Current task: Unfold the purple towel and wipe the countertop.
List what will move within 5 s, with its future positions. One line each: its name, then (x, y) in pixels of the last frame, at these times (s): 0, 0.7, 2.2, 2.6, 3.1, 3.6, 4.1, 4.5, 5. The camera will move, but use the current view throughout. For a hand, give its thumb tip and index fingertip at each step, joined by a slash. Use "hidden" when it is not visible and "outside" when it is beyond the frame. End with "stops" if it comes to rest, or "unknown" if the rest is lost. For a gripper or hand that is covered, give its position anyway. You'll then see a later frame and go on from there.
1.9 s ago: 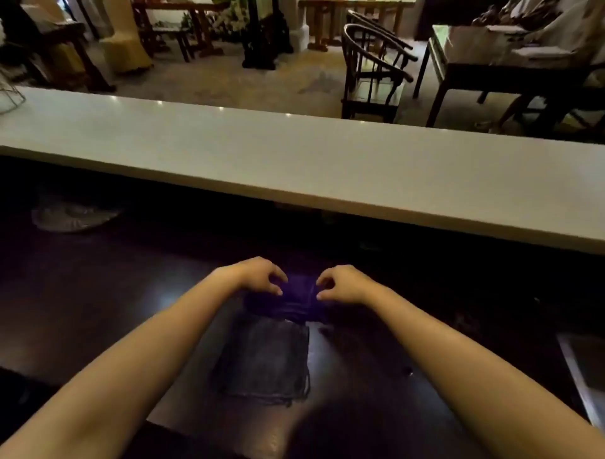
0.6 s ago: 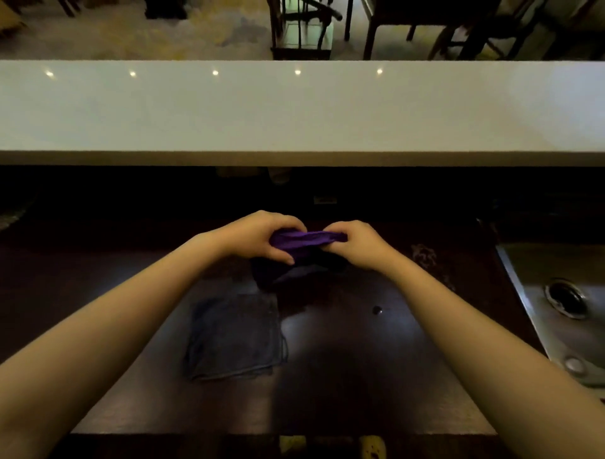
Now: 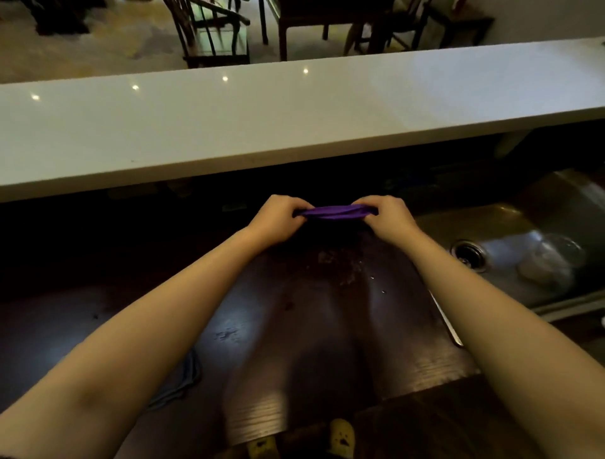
purple towel: (334, 214) (340, 264) (347, 247) (385, 266) (394, 316) (340, 332) (336, 283) (357, 348) (335, 346)
left hand: (302, 216)/(313, 209) (321, 285)/(320, 279) (276, 279)/(266, 255) (276, 278)/(266, 256) (275, 278)/(267, 255) (275, 278)/(267, 254) (271, 278)/(267, 255) (272, 279)/(266, 256) (262, 279)/(261, 258)
right hand: (366, 215)/(352, 204) (362, 285)/(356, 261) (333, 248)/(333, 227) (374, 269)/(373, 248) (375, 319)/(383, 296) (313, 346)/(323, 307) (314, 294)/(318, 265) (340, 370)/(334, 332) (310, 372)/(309, 327)

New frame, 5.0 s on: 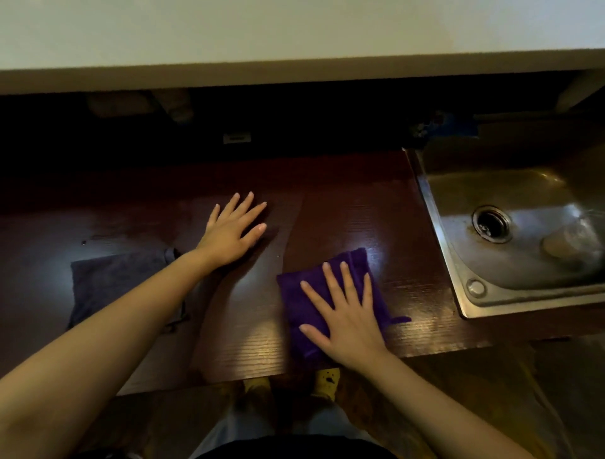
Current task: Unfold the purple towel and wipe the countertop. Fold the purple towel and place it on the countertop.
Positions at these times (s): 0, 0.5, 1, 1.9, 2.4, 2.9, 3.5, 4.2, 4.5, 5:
purple towel: (333, 303) (278, 220) (241, 245) (205, 219) (236, 327) (332, 321) (371, 296) (290, 299) (258, 257) (121, 210)
left hand: (261, 224)/(263, 200) (174, 262)/(166, 233) (160, 270)/(147, 240) (158, 284)/(139, 250) (157, 285)/(141, 250) (156, 285)/(139, 249) (190, 276)/(182, 240) (274, 263)/(275, 253) (223, 237)/(225, 225) (71, 205)/(75, 193)
right hand: (302, 324)/(307, 279) (249, 234)/(254, 203) (211, 262)/(213, 229) (181, 237)/(174, 211) (205, 356)/(201, 315) (305, 336)/(307, 299) (337, 296)/(356, 268) (311, 278)/(316, 249) (283, 229)/(285, 220) (149, 202)/(149, 195)

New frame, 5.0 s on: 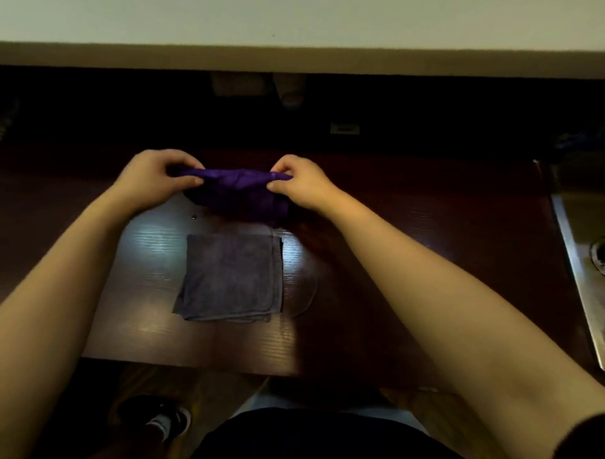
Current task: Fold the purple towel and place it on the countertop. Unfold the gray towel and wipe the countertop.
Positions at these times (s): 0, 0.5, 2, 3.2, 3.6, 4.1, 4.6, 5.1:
gray towel: (232, 277) (230, 280) (329, 320) (538, 341) (544, 323) (465, 256) (325, 239) (328, 222)
left hand: (200, 181)/(204, 170) (213, 250)/(216, 235) (270, 271)/(265, 242) (350, 292)/(343, 259) (353, 293)/(344, 258) (350, 291)/(343, 258) (267, 202)/(260, 177) (266, 204)/(260, 179)
right hand: (267, 187)/(268, 181) (233, 274)/(228, 253) (282, 321)/(297, 276) (497, 309)/(534, 287) (496, 292)/(532, 265) (419, 240)/(445, 209) (279, 244)/(295, 206) (292, 222)/(300, 188)

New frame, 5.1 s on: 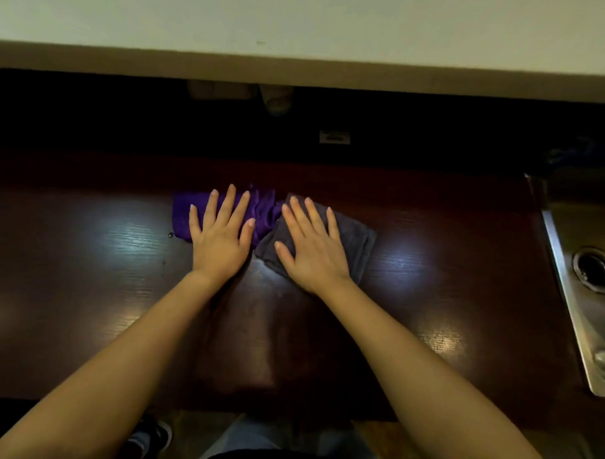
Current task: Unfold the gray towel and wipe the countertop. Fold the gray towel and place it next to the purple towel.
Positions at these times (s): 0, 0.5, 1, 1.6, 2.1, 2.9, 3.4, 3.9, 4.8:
gray towel: (318, 241) (383, 214) (475, 221) (533, 320) (426, 377) (378, 232) (341, 246) (330, 202) (374, 257)
left hand: (250, 221)/(244, 193) (265, 215)/(256, 186) (383, 242)/(378, 210) (383, 245)/(378, 212) (397, 262)/(392, 229) (344, 236)/(355, 216) (258, 220)/(269, 197) (271, 213)/(261, 187) (313, 223)/(306, 192)
right hand: (278, 241)/(287, 203) (351, 200)/(363, 170) (442, 200)/(462, 173) (494, 293)/(521, 265) (384, 349)/(415, 307) (421, 233)/(411, 218) (315, 260)/(311, 234) (295, 216)/(292, 184) (336, 266)/(340, 230)

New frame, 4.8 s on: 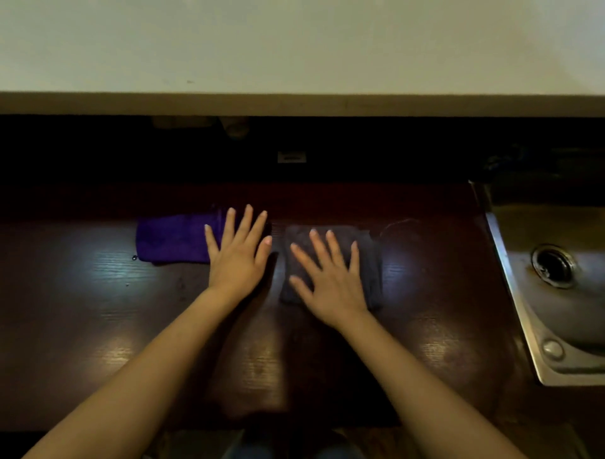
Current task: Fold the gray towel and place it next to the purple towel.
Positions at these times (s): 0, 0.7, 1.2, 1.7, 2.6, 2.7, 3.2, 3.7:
gray towel: (331, 267) (422, 227) (471, 275) (449, 343) (295, 345) (279, 340) (245, 339) (217, 326)
left hand: (268, 238)/(262, 209) (351, 255)/(343, 223) (371, 266)/(363, 233) (352, 277)/(347, 246) (255, 289)/(248, 255) (244, 290)/(240, 259) (221, 308)/(223, 287) (182, 299)/(186, 289)
right hand: (295, 277)/(298, 243) (383, 223)/(393, 196) (432, 272)/(439, 241) (403, 335)/(416, 298) (248, 364)/(257, 319) (231, 361)/(243, 318) (256, 327)/(259, 285) (228, 306)/(237, 290)

